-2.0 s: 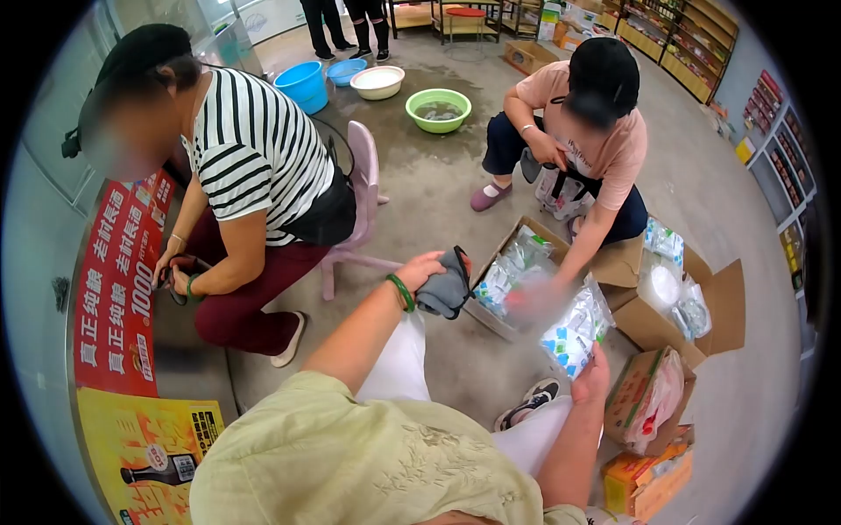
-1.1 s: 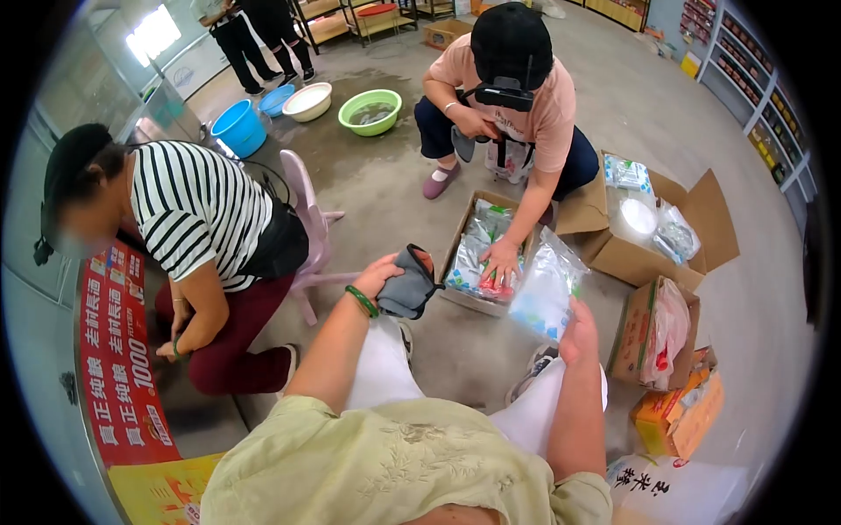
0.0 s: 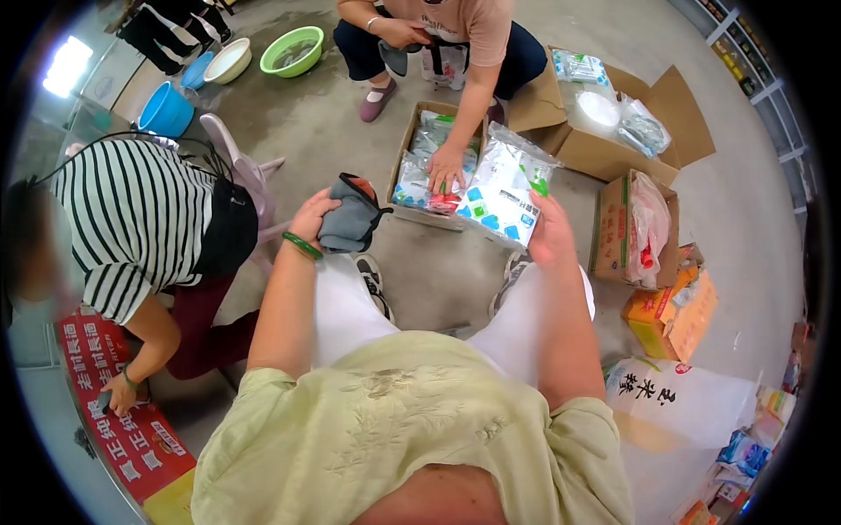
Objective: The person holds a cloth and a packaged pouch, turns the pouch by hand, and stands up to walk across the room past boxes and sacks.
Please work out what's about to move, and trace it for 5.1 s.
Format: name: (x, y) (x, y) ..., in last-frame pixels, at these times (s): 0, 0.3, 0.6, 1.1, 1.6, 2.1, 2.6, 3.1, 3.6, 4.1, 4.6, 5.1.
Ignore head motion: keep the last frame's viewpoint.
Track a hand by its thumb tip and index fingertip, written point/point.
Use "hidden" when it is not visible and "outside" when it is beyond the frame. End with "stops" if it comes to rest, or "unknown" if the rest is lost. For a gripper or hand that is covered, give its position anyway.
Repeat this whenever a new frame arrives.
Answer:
gray cloth with black trim: (351, 215) (351, 215) (349, 216) (346, 217) (342, 218) (352, 203) (336, 225) (310, 263) (286, 257) (300, 254) (324, 254) (323, 258)
silver pouch with blue and green diamonds: (506, 188) (504, 190) (512, 186) (515, 207) (474, 172) (434, 150) (430, 140) stops
left hand: (340, 201)/(352, 188) (340, 201)/(354, 188) (339, 200)/(351, 189) (336, 203)/(350, 191) (333, 208)/(347, 192) (340, 200)/(350, 189) (325, 225)/(331, 213) (297, 254)/(303, 233) (267, 259)/(276, 239) (279, 248)/(291, 237) (311, 244)/(316, 228) (312, 247)/(315, 231)
right hand: (532, 193)/(525, 184) (532, 192)/(522, 183) (537, 193)/(529, 185) (541, 203)/(534, 203) (490, 163)/(486, 166) (447, 131)/(443, 137) (439, 143)/(450, 145) (459, 157)/(461, 162) (564, 217)/(547, 240) (594, 227)/(571, 222) (585, 227)/(560, 226) (588, 228)/(564, 224)

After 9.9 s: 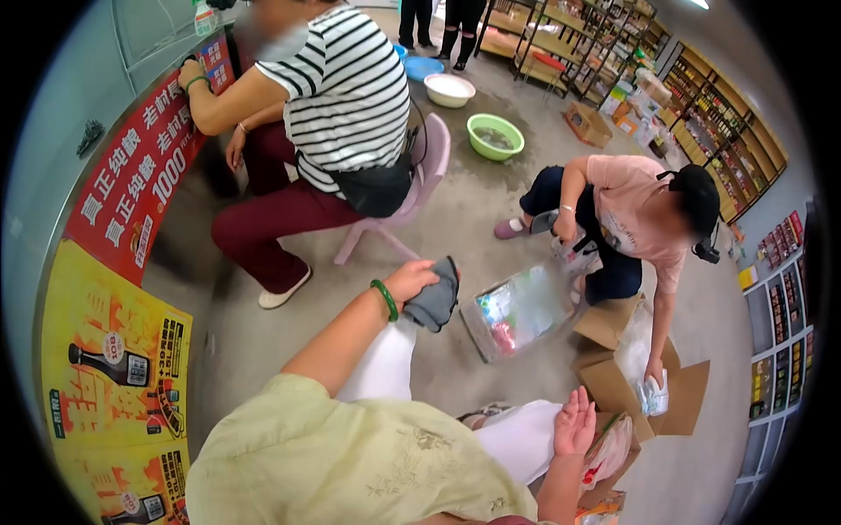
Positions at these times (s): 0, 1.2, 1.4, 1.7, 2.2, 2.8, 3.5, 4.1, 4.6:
left hand: (439, 280)/(451, 273) (437, 270)/(446, 267) (440, 273)/(447, 268) (441, 270)/(449, 266) (444, 270)/(453, 265) (436, 268)/(447, 265) (432, 265)/(442, 262) stops
right hand: (593, 402)/(582, 388) (599, 407)/(590, 404) (596, 406)/(587, 392) stops

